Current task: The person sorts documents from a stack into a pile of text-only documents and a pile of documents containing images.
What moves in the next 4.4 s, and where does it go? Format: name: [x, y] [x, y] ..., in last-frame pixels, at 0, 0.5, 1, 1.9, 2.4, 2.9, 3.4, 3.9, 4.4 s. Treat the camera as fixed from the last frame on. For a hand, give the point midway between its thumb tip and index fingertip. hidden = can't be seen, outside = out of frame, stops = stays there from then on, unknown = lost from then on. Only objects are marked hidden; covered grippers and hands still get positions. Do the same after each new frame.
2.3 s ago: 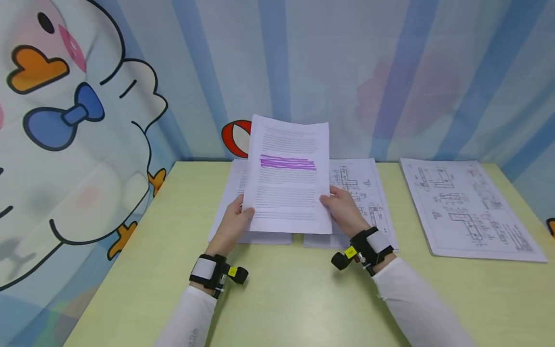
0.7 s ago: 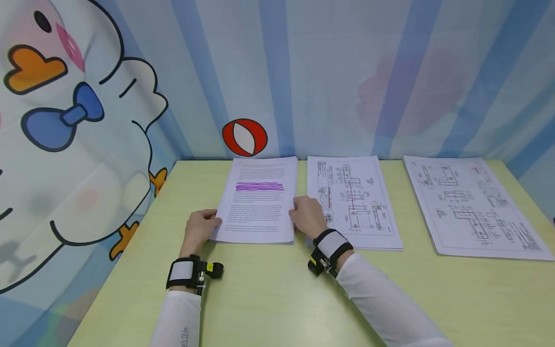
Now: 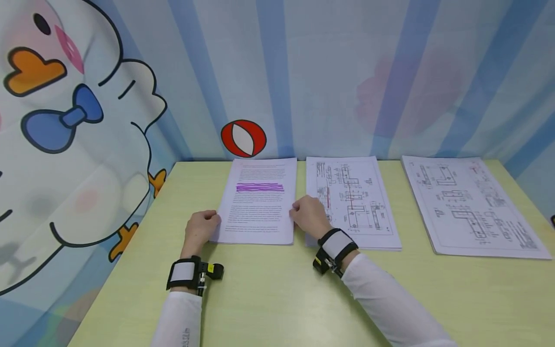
left hand: [220, 211] [239, 195] [291, 188] [370, 196] [398, 209] [413, 218] stops
right hand: [290, 206] [312, 189] [357, 177] [436, 181] [460, 190] [478, 201] [480, 204] [476, 206] [468, 204]

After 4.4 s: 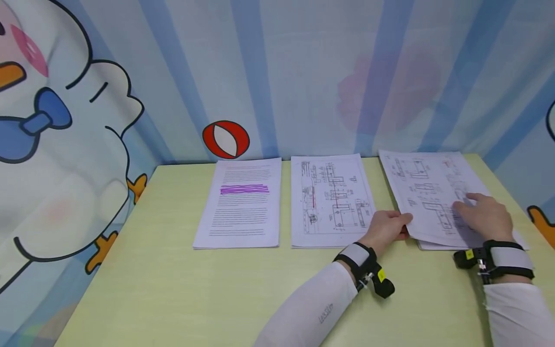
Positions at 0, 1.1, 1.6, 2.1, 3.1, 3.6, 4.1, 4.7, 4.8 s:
technical drawing sheet: [443, 197] [429, 195] [407, 179] [370, 181] [335, 197] stops
left hand: [401, 212] [382, 214] [363, 204] [327, 200] [294, 211] [292, 216] [295, 203] [338, 195] [343, 195]
right hand: [450, 199] [439, 193] [430, 180] [391, 179] [362, 188] [355, 195] [361, 191] [392, 174] [397, 173]

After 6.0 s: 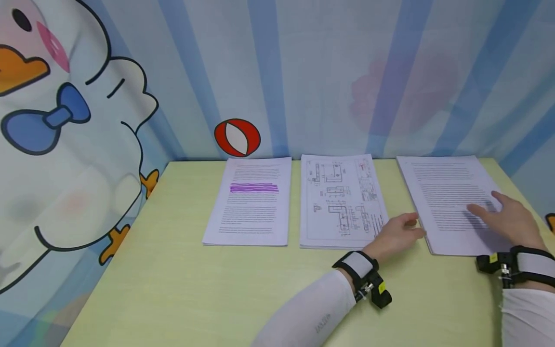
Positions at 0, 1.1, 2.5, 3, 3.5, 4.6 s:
plain text sheet: [461, 202] [458, 202] [417, 177] [376, 169] [345, 165] [263, 183]
left hand: [412, 219] [409, 217] [376, 204] [335, 197] [303, 192] [227, 205]
right hand: [471, 197] [478, 204] [440, 181] [394, 178] [365, 179] [295, 195]

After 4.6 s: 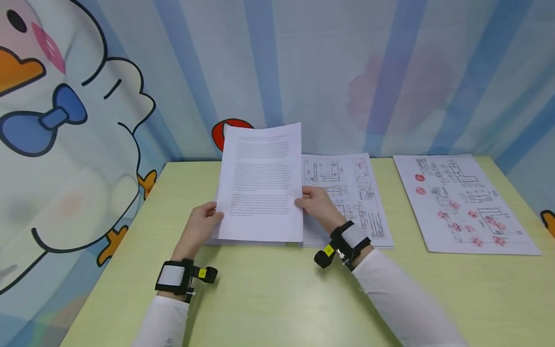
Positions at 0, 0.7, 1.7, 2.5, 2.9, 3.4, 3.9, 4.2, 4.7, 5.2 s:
plain text sheet: [261, 183] [250, 200] stops
drawing sheet with many red stamps: [460, 200] [460, 200] [460, 200] [460, 200] [460, 200] [460, 200] [460, 200] [460, 200] [460, 200] [448, 199]
left hand: [225, 205] [215, 215] [215, 204] [287, 186] [321, 195] [357, 200] [393, 213] [401, 217] [409, 216] [406, 216]
right hand: [293, 194] [281, 203] [284, 209] [326, 184] [377, 179] [430, 180] [454, 190] [469, 198] [476, 203] [471, 205]

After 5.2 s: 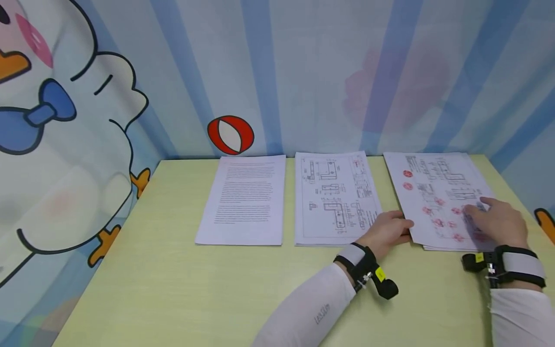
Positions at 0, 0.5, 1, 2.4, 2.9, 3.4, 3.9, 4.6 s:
drawing sheet with many red stamps: [448, 198] [441, 197] [431, 196] [344, 180] [339, 196] stops
left hand: [402, 214] [400, 213] [388, 209] [304, 200] [299, 208] [297, 209] [294, 205] [350, 196]
right hand: [465, 203] [457, 200] [448, 197] [370, 191] [367, 198] [373, 199] [379, 196] [411, 182]

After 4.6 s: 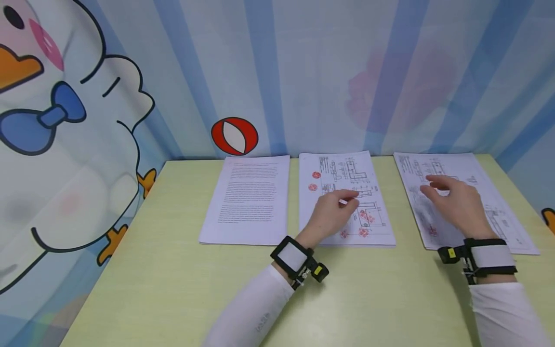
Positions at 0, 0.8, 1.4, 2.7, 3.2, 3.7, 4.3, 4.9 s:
technical drawing sheet with one red corner stamp: [460, 198] [460, 198] [460, 198] [437, 191] [416, 174] [373, 167] [345, 181] [340, 195]
left hand: [353, 196] [411, 219] [408, 216] [396, 210] [372, 197] [334, 194] [308, 206] [303, 210]
right hand: [414, 182] [464, 195] [476, 203] [445, 197] [437, 180] [395, 180] [371, 191] [371, 198]

